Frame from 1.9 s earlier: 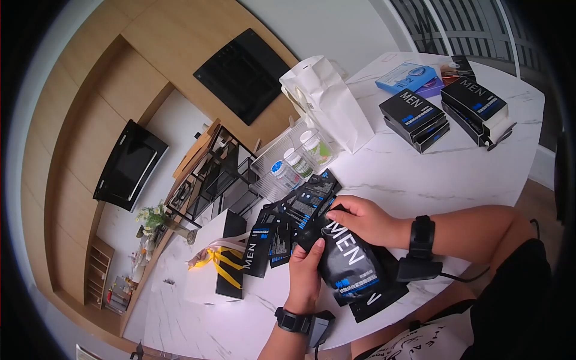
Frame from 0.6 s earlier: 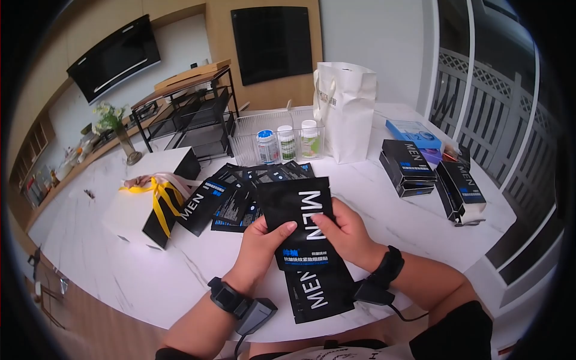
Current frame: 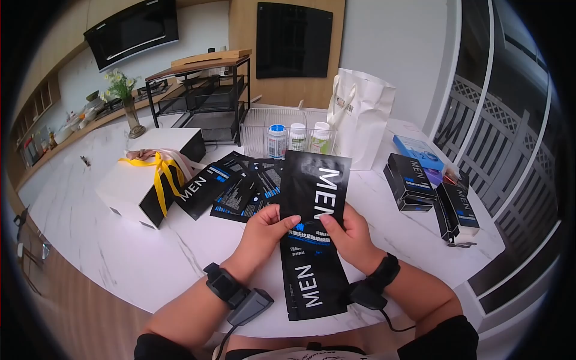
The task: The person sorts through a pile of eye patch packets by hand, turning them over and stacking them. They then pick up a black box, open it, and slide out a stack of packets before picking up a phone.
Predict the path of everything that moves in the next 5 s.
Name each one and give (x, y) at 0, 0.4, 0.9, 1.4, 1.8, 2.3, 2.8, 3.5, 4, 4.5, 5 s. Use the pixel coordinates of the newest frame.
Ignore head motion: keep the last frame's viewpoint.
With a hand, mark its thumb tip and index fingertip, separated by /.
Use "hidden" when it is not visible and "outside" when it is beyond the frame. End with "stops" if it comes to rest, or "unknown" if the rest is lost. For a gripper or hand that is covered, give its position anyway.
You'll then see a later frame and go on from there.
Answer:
black MEN eye patch packet: (313, 199) (314, 198) (321, 189) (319, 178) (319, 178) (310, 238) (308, 243) (312, 243) (306, 220) (310, 220) (318, 205)
left hand: (298, 218)/(299, 216) (296, 216)/(297, 217) (303, 225)/(301, 223) (299, 218)/(294, 217) (296, 219)/(296, 207) (298, 216)/(303, 213) (294, 214)/(297, 211) (296, 212)/(299, 213) (292, 211)/(293, 206) (295, 213)/(296, 206) (302, 220)/(302, 210)
right hand: (325, 215)/(319, 205) (325, 217)/(320, 206) (340, 200)/(333, 188) (327, 215)/(322, 211) (326, 217)/(323, 211) (331, 205)/(331, 187) (326, 209)/(321, 211) (329, 205)/(325, 210) (323, 212)/(318, 206) (326, 210)/(323, 208) (337, 199)/(332, 202)

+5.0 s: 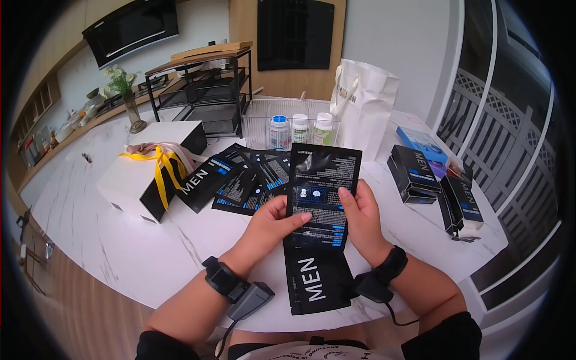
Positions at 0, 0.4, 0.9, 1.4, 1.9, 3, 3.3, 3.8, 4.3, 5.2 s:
black MEN eye patch packet: (321, 196) (317, 189) (317, 186) (329, 181) (330, 176) (322, 259) (330, 264) stops
black MEN eye patch packet: (239, 186) (239, 186) (239, 186) (239, 186) (239, 186) (239, 186) (239, 186) (254, 186) (258, 192) (300, 172)
left hand: (305, 211)/(305, 201) (305, 213)/(307, 203) (306, 212)/(307, 199) (317, 229)/(314, 221) (315, 227)/(315, 220) (261, 206)/(251, 182) (260, 202)/(247, 180) (279, 215)/(275, 194) (278, 214)/(278, 197) (267, 195)/(275, 188)
right hand: (340, 190)/(335, 193) (331, 199)/(322, 191) (335, 197)/(325, 189) (341, 194)/(334, 182) (345, 190)/(337, 179) (326, 223)/(321, 216) (323, 224)/(320, 215) (312, 235)/(308, 224) (312, 243)/(305, 229) (318, 214)/(310, 205)

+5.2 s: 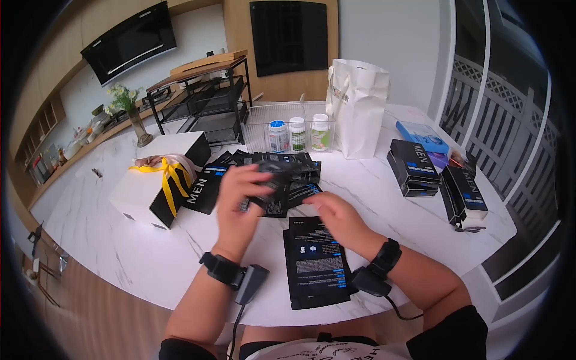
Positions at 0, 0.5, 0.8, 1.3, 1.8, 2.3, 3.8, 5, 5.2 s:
black MEN eye patch packet: (278, 174) (299, 189) (299, 199) (304, 229) (308, 230) (302, 223) (306, 196) (304, 182) (306, 182)
left hand: (261, 197)/(267, 189) (282, 213)/(301, 209) (283, 196)/(274, 176) (291, 203)/(292, 204) (299, 210)/(297, 211) (287, 199)/(286, 200) (296, 207)/(299, 201) (296, 205)/(295, 200) (296, 207)/(294, 203)
right hand: (313, 212)/(306, 204) (323, 195)/(321, 175) (320, 198)/(312, 185) (325, 195)/(320, 187) (327, 194)/(328, 193) (320, 202)/(315, 192) (319, 204)/(317, 191) (323, 198)/(320, 192) (322, 203)/(320, 195)

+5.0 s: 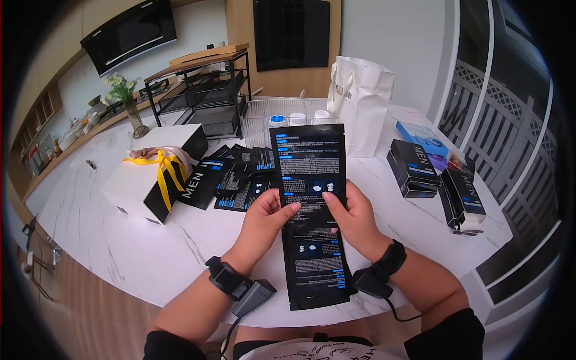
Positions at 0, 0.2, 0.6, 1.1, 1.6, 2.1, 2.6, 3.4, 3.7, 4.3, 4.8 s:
black MEN eye patch packet: (310, 179) (311, 178) (312, 180) (315, 178) (306, 222) (311, 227) (317, 238) (318, 244) (321, 239) (308, 209) (307, 209)
left hand: (297, 203)/(296, 197) (297, 205)/(295, 200) (298, 205)/(294, 203) (306, 212)/(302, 209) (285, 190)/(296, 192) (304, 211)/(301, 190) (295, 200)/(294, 201) (297, 207)/(294, 204) (305, 207)/(304, 197) (290, 198)/(291, 189) (289, 198)/(292, 189)
right hand: (326, 196)/(323, 190) (324, 201)/(322, 193) (325, 200)/(326, 190) (328, 195)/(326, 188) (327, 208)/(327, 194) (337, 184)/(329, 183) (328, 193)/(329, 196) (323, 204)/(327, 204) (331, 192)/(333, 193) (318, 211)/(332, 211) (319, 212)/(326, 209)

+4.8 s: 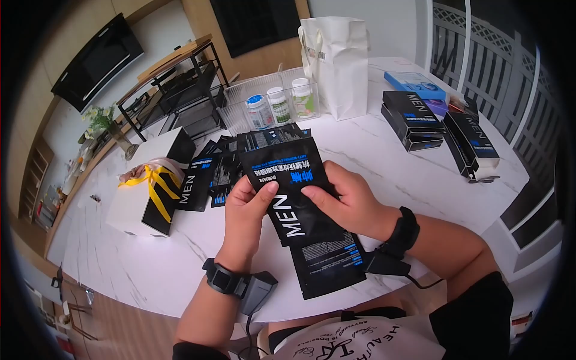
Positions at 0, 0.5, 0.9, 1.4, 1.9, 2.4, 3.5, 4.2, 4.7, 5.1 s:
black MEN eye patch packet: (293, 191) (292, 166) (291, 167) (303, 148) (300, 151) (284, 171) (316, 246) (313, 278) stops
black MEN eye patch packet: (194, 184) (194, 184) (194, 184) (194, 184) (194, 184) (194, 184) (196, 179) (206, 170) (187, 155) (314, 156)
left hand: (272, 182)/(274, 172) (279, 185)/(279, 178) (280, 187)/(279, 179) (289, 191)/(287, 184) (293, 195)/(289, 187) (274, 183)/(274, 174) (232, 189)/(218, 174) (212, 188)/(201, 181) (184, 177)/(176, 175) (300, 209)/(319, 190)
right hand: (306, 192)/(315, 187) (309, 180)/(303, 163) (308, 187)/(302, 167) (314, 175)/(308, 171) (313, 177)/(309, 170) (306, 190)/(298, 167) (310, 210)/(305, 199) unknown

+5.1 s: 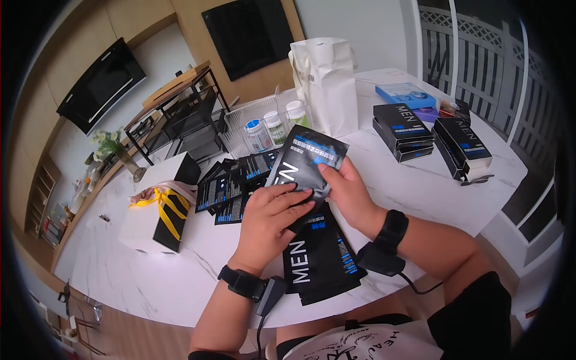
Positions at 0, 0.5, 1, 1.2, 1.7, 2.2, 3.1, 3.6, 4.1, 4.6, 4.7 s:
black MEN eye patch packet: (304, 175) (299, 228) (294, 227) (294, 230) (294, 225) (290, 220) (293, 207) (290, 192) (292, 192) (287, 187) (285, 184)
left hand: (294, 223)/(309, 205) (272, 202)/(270, 198) (268, 199)/(269, 196) (271, 201)/(273, 196) (270, 203)/(274, 197) (262, 198)/(265, 193) (277, 205)/(276, 201) (279, 204)/(280, 200) (274, 206)/(275, 203) (271, 202)/(272, 199) (268, 199)/(270, 196)
right hand: (319, 166)/(313, 158) (306, 182)/(300, 183) (301, 188)/(303, 184) (299, 195)/(303, 194) (303, 188)/(308, 190) (296, 204)/(293, 197) (302, 192)/(297, 178) (302, 191)/(297, 180) (300, 210)/(299, 203) (300, 207)/(294, 194) (298, 206)/(294, 195)

